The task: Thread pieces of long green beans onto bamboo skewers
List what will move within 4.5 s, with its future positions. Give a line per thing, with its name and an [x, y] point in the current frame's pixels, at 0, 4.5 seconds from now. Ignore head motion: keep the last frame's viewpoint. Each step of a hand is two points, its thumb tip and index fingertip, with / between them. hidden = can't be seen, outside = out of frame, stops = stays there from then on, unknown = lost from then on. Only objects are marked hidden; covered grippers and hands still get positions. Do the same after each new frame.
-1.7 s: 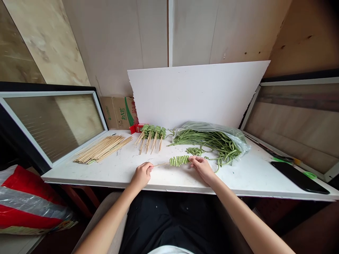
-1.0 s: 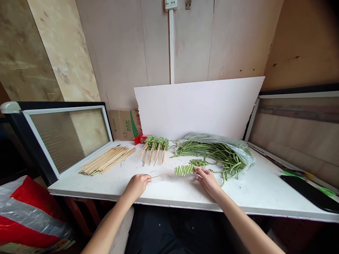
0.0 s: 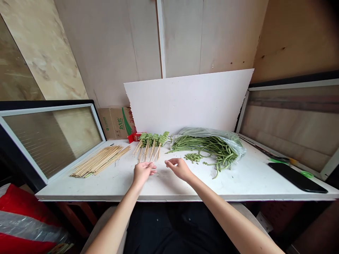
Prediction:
left hand: [154, 162]/[154, 164] [159, 171]/[161, 174]

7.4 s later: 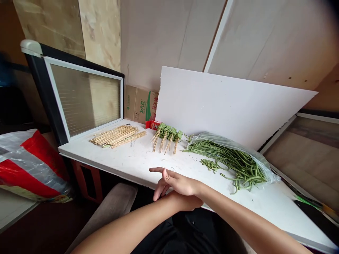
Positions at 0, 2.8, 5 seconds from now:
bunch of green bean skewers: [177, 140] [182, 135] [203, 142]
right hand: [161, 172]/[148, 173] [182, 142]/[183, 146] [199, 149]/[199, 157]

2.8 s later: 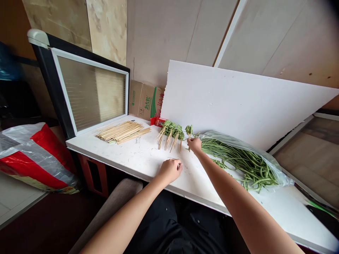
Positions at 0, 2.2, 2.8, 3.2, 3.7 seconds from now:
bunch of green bean skewers: [189, 134] [212, 142] [211, 143] stops
right hand: [189, 140]/[189, 145] [207, 148]/[207, 157] [207, 149]/[208, 158] stops

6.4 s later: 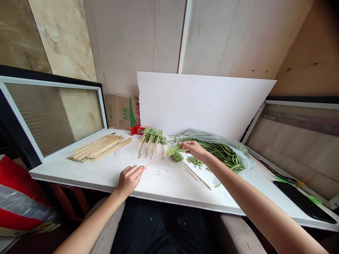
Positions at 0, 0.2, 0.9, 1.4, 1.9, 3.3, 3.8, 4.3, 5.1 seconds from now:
left hand: [142, 169]/[145, 169] [142, 169]/[144, 169] [154, 175]/[151, 184] [164, 158]/[163, 163] [169, 150]/[166, 150] [167, 151]/[164, 150] unknown
right hand: [180, 144]/[178, 146] [179, 143]/[178, 147] [182, 140]/[180, 144] [195, 150]/[192, 151] [196, 156]/[193, 158] [195, 164]/[194, 167] [196, 164]/[194, 167] [192, 172]/[194, 173] [192, 165]/[194, 172]

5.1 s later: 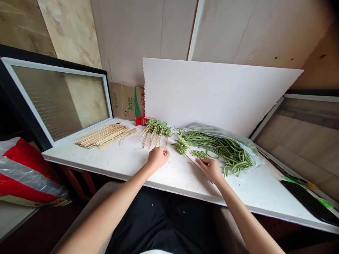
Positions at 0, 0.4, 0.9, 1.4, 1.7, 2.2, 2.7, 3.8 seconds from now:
bunch of green bean skewers: [184, 152] [182, 150] [179, 150] [177, 150] [177, 150] [175, 145] [176, 146] [169, 135]
left hand: [167, 152]/[166, 156] [184, 153]/[183, 158] [184, 152]/[184, 154] [179, 150]/[180, 154] [179, 148]/[179, 152] [181, 148]/[181, 151] [180, 148]/[180, 152] [160, 154]/[161, 157]
right hand: [196, 159]/[197, 165] [189, 157]/[187, 161] [184, 161]/[182, 163] [183, 161]/[185, 175] [180, 162]/[183, 174] [181, 157]/[181, 165] [180, 159]/[180, 168] [171, 136]/[170, 140]

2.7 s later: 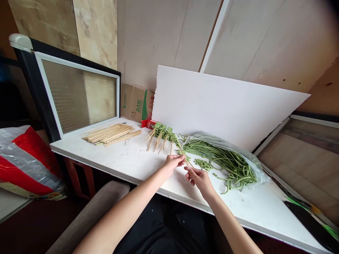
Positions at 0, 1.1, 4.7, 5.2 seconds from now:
bunch of green bean skewers: [183, 153] [174, 141] stops
left hand: [187, 156]/[186, 159] [165, 158]/[166, 162] [166, 162]/[165, 167] [166, 162]/[166, 167]
right hand: [187, 167]/[185, 175] [177, 142]/[175, 146] [175, 143]/[175, 146] unknown

